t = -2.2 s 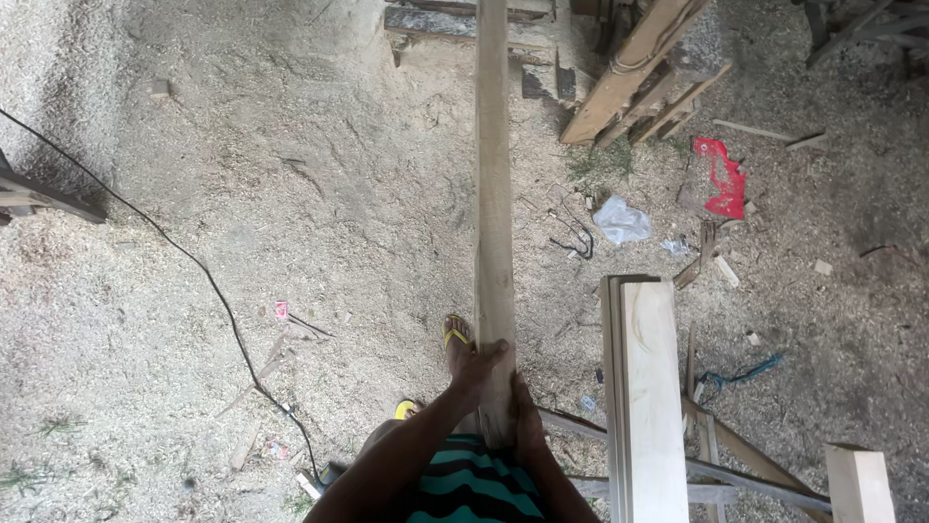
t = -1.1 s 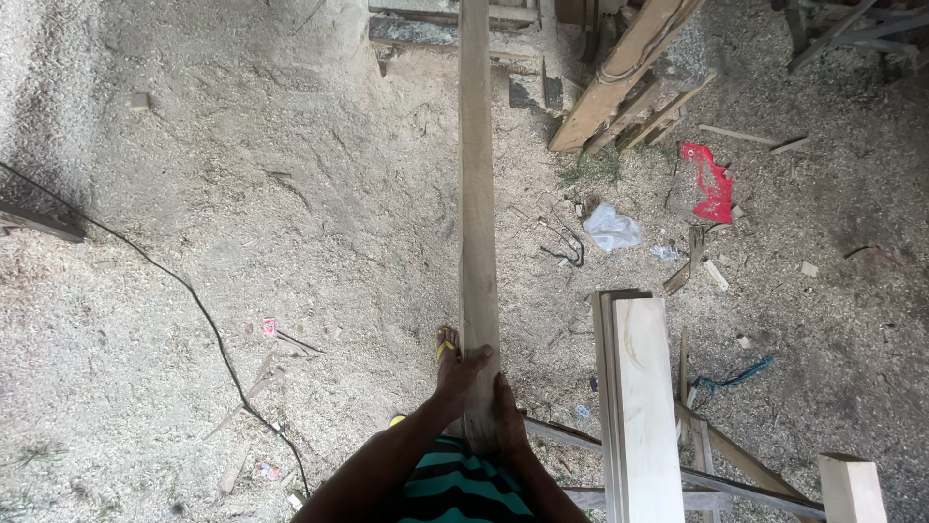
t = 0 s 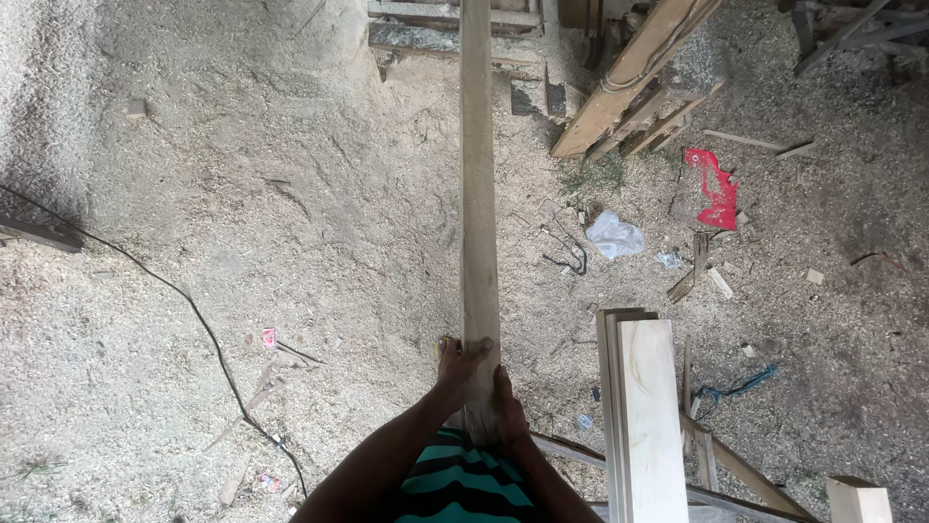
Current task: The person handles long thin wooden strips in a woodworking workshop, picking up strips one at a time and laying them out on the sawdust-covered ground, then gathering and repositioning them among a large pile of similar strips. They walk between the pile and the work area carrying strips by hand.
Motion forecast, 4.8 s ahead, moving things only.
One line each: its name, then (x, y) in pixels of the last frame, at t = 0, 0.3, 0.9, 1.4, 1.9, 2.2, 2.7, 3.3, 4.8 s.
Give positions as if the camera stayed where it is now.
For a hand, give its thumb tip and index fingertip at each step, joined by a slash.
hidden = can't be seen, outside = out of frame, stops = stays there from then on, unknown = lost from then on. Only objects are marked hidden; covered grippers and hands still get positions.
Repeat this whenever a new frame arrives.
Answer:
long wooden plank: (479, 218) (480, 210) (480, 213) (480, 206) (480, 195) (481, 187) (480, 180) (479, 170) (474, 152)
left hand: (490, 342)/(470, 345) (490, 335)/(473, 339) (490, 326)/(467, 329) (487, 318)/(471, 325) (488, 318)/(464, 327) (488, 313)/(469, 324) (486, 302)/(464, 313) (485, 280)/(467, 295) (483, 263)/(464, 268)
right hand: (503, 372)/(488, 386) (505, 365)/(480, 371) (505, 355)/(474, 364) (506, 343)/(472, 356) (505, 336)/(475, 343) (504, 324)/(468, 333) (502, 312)/(466, 322) (497, 293)/(469, 298) (496, 275)/(467, 292)

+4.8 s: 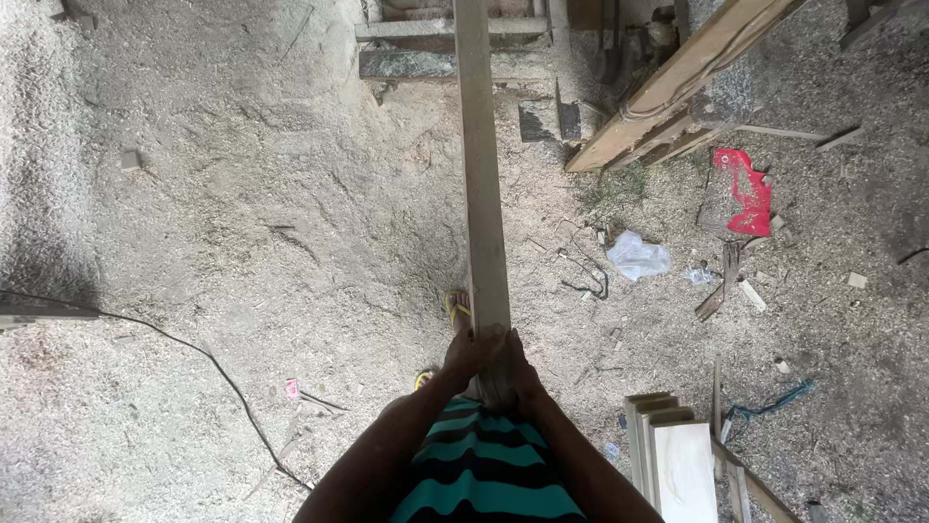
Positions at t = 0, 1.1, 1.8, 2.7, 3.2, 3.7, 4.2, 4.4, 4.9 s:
long wooden plank: (483, 203) (482, 193) (480, 184) (481, 172) (480, 166) (480, 163) (482, 155) (481, 153) (479, 146)
left hand: (501, 331)/(481, 328) (501, 309)/(486, 321) (484, 291)/(490, 302) (494, 280)/(480, 294) (496, 275)/(473, 289) (496, 270)/(480, 283) (496, 259)/(478, 276) (496, 260)/(475, 274) (492, 253)/(472, 267)
right hand: (515, 335)/(486, 349) (515, 313)/(489, 335) (513, 298)/(486, 322) (513, 286)/(487, 308) (514, 279)/(485, 300) (513, 274)/(486, 299) (514, 269)/(490, 292) (509, 268)/(486, 290) (503, 259)/(479, 280)

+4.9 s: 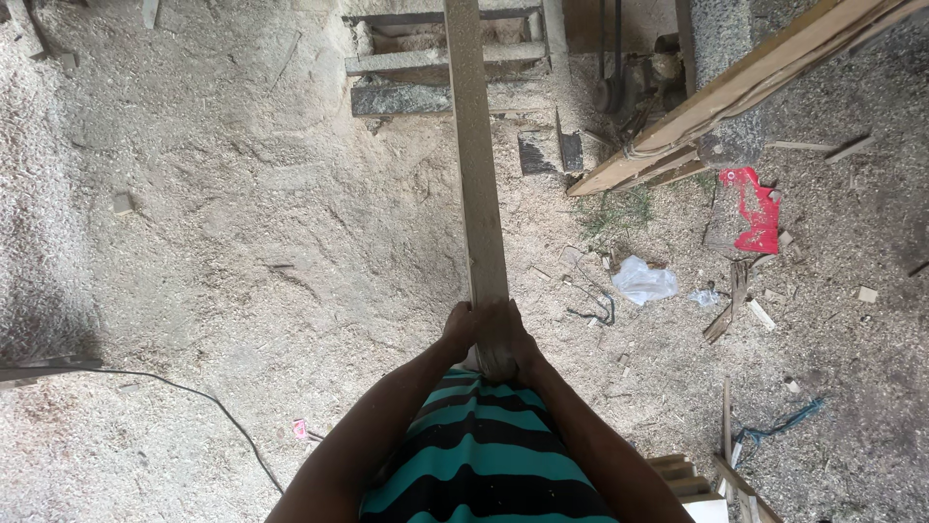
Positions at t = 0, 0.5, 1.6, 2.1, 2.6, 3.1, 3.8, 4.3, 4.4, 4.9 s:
long wooden plank: (479, 189) (479, 181) (480, 161) (479, 153) (477, 144) (478, 132) (477, 125) stops
left hand: (497, 302)/(477, 310) (496, 296)/(477, 305) (491, 287)/(474, 286) (492, 270)/(474, 281) (494, 262)/(474, 276) (494, 253)/(481, 264) (489, 239)/(481, 248) (489, 223)/(482, 229) (491, 223)/(483, 234) (490, 208)/(481, 221)
right hand: (508, 306)/(484, 324) (515, 301)/(489, 316) (506, 286)/(484, 300) (514, 274)/(487, 296) (508, 269)/(486, 284) (513, 258)/(485, 279) (506, 240)/(479, 263) (491, 234)/(477, 239) (510, 225)/(484, 248) (508, 213)/(488, 248)

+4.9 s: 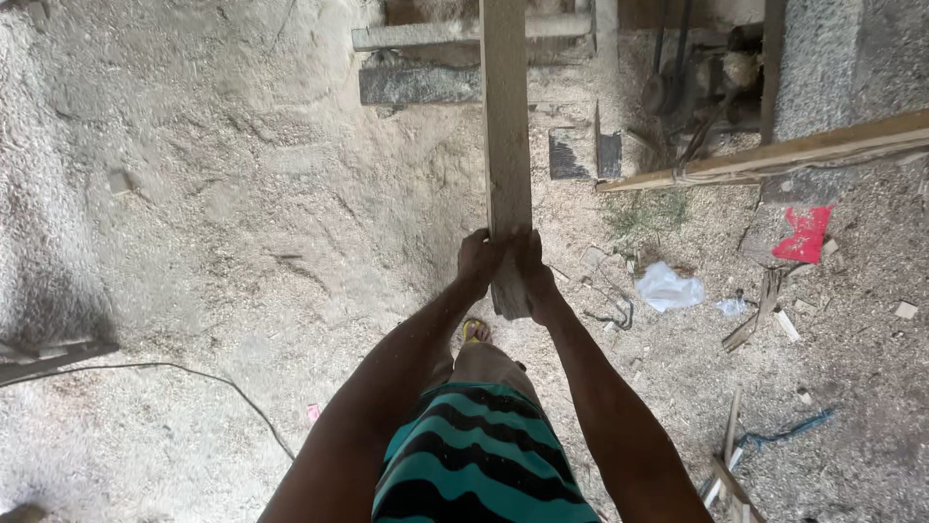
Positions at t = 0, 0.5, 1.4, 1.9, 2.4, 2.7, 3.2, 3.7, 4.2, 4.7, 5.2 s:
long wooden plank: (508, 157) (507, 146) (472, 123) (406, 51) outside stops
left hand: (512, 232)/(501, 240) (510, 221)/(502, 224) (498, 198)/(465, 214) (445, 200)/(378, 180) (472, 230)/(426, 229) (717, 246)/(688, 234) outside outside outside outside outside
right hand: (532, 235)/(506, 263) (532, 224)/(511, 245) (647, 250)/(611, 265) (749, 245)/(697, 253) (842, 256)/(799, 252) outside outside unknown

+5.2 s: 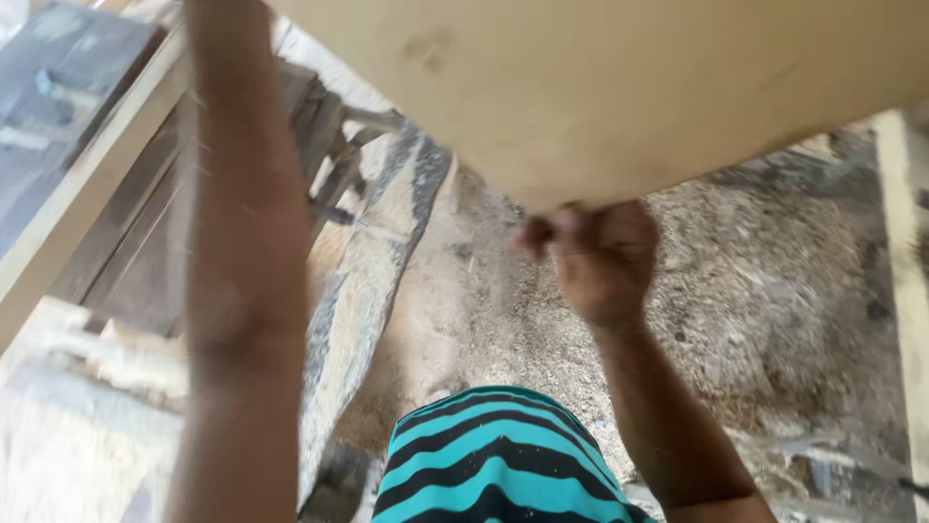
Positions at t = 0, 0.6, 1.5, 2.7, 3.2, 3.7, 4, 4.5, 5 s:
long wooden plank: (94, 177) (94, 177) (94, 177) (94, 177) (231, 100) (240, 86) (242, 78) (245, 74) (247, 66)
thin wooden strip: hidden hidden hidden hidden hidden (227, 80) (227, 72) (231, 68) (233, 60)
tan plywood sheet: (581, 87) (53, 150) hidden hidden hidden hidden hidden hidden hidden
left hand: (243, 27)/(268, 8) (276, 230)/(304, 223) (439, 133)/(454, 134) outside/(337, 17) (267, 48)/(297, 88) (257, 22)/(277, 50) (261, 20)/(284, 49) (261, 21)/(286, 55) (265, 14)/(289, 47)
right hand: (561, 202)/(550, 181) (399, 208)/(388, 210) (496, 11)/(486, 25) outside (247, 17)/(259, 39) (257, 44)/(290, 56) (256, 36)/(288, 50) (258, 40)/(289, 53) (263, 31)/(293, 46)

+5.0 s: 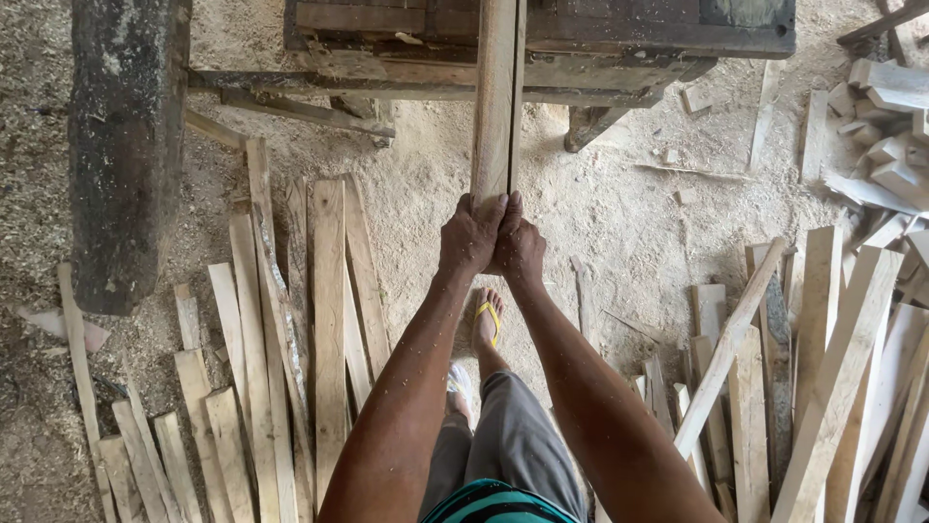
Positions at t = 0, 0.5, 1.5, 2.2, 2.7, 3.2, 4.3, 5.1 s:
long wooden plank: (495, 109) (495, 128) (492, 165) (491, 169) (490, 181) (491, 213) (479, 238) (474, 264)
thin wooden strip: (518, 109) (518, 128) (516, 160) (514, 162) (513, 172) (515, 198) (512, 212) (510, 230)
left hand: (504, 199)/(482, 205) (506, 210)/(482, 215) (503, 230)/(480, 227) (501, 246)/(477, 241) (501, 260)/(477, 253) (501, 274)/(478, 262) (482, 317)/(489, 290) (487, 342)/(465, 323)
right hand: (515, 198)/(495, 233) (517, 207)/(496, 242) (515, 226)/(496, 262) (513, 241)/(492, 277) (509, 253)/(492, 285) (500, 267)/(506, 269) (498, 313)/(503, 328) (497, 334)/(497, 351)

